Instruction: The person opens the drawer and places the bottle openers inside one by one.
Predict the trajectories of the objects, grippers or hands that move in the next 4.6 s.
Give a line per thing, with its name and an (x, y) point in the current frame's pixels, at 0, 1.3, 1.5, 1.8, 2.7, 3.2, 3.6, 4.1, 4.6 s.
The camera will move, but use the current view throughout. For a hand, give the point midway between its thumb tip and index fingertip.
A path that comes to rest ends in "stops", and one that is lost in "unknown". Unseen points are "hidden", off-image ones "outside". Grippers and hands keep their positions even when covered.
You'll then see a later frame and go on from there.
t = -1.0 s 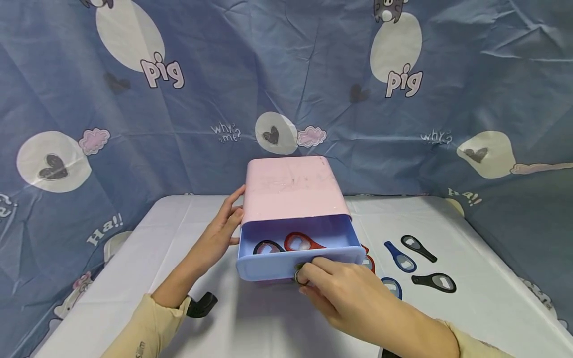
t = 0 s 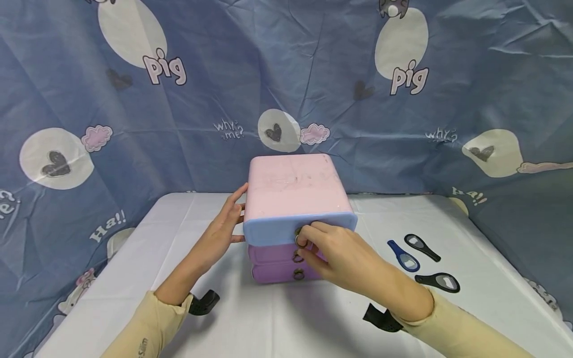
purple drawer: (297, 254) (297, 254) (297, 254) (297, 254) (297, 252) (298, 262) (300, 272) (301, 286) (300, 289)
right hand: (296, 253) (294, 273) (293, 276) (293, 277) (294, 274) (295, 288) (294, 314) (299, 348) outside

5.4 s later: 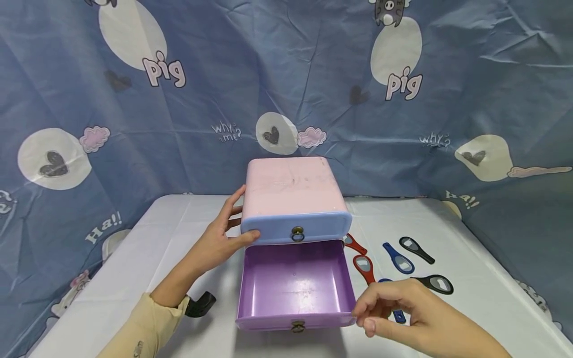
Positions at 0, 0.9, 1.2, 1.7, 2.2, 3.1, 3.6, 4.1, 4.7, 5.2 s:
blue bottle opener: (392, 298) (392, 298) (392, 298) (392, 298) (391, 298) (393, 296) (394, 293) (393, 281) (390, 272) (388, 260)
right hand: (357, 321) (378, 258) (378, 268) (379, 277) (379, 287) (380, 289) (383, 284) (383, 271) (381, 263) (379, 250)

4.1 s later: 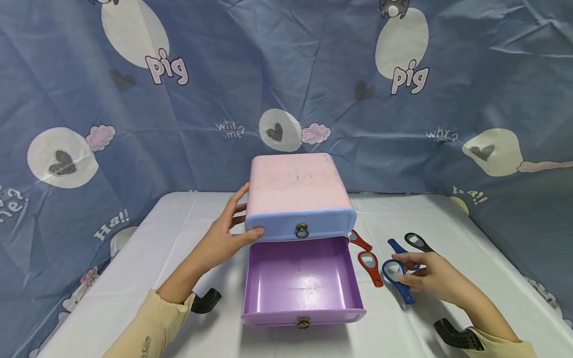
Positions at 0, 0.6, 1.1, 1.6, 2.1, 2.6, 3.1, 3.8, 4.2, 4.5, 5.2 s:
blue bottle opener: (397, 278) (394, 270) (392, 257) (372, 252) (350, 253) (323, 256) (300, 272) (283, 290) (273, 297) (277, 301) (277, 301)
right hand: (388, 268) (385, 260) (383, 247) (364, 241) (339, 243) (312, 247) (285, 266) (267, 286) (262, 289) (266, 289) (313, 269)

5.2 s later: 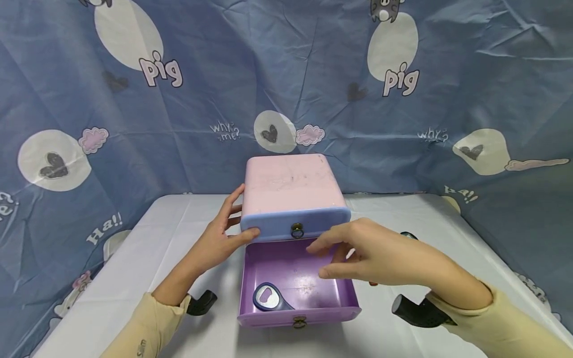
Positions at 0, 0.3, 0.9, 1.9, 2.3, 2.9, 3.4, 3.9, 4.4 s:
right hand: (308, 267) (349, 248) (398, 223) (413, 227) (410, 233) (408, 238) (408, 239) (407, 240) (405, 236)

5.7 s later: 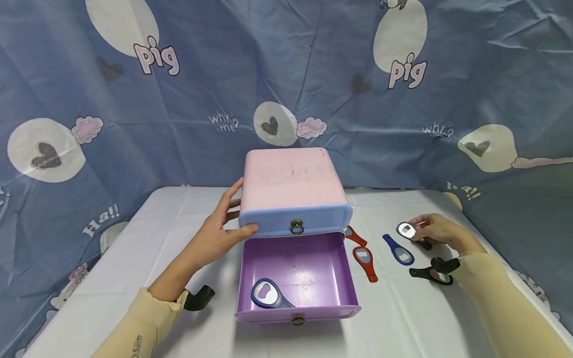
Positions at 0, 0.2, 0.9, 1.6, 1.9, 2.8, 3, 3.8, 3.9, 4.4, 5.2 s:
black bottle opener: (412, 235) (412, 235) (413, 231) (404, 220) (395, 219) (369, 245) (360, 248) (322, 265) (320, 269) (309, 276) (295, 282)
right hand: (405, 232) (406, 232) (409, 226) (399, 215) (390, 213) (363, 238) (352, 241) (312, 259) (308, 262) (298, 269) (288, 274)

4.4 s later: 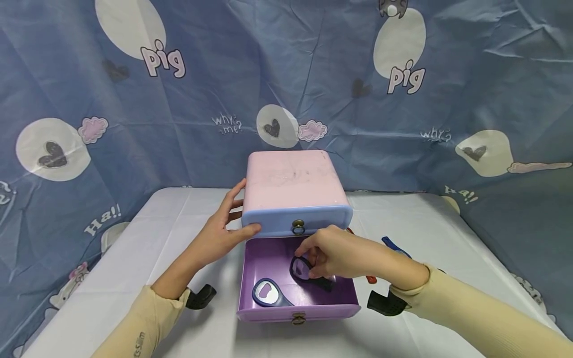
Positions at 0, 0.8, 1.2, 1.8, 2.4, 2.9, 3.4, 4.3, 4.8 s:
black bottle opener: (309, 273) (295, 279) (294, 285) stops
right hand: (298, 267) (288, 272) (288, 274) (299, 269) (330, 259) (362, 248) (379, 234) (401, 238) (396, 243)

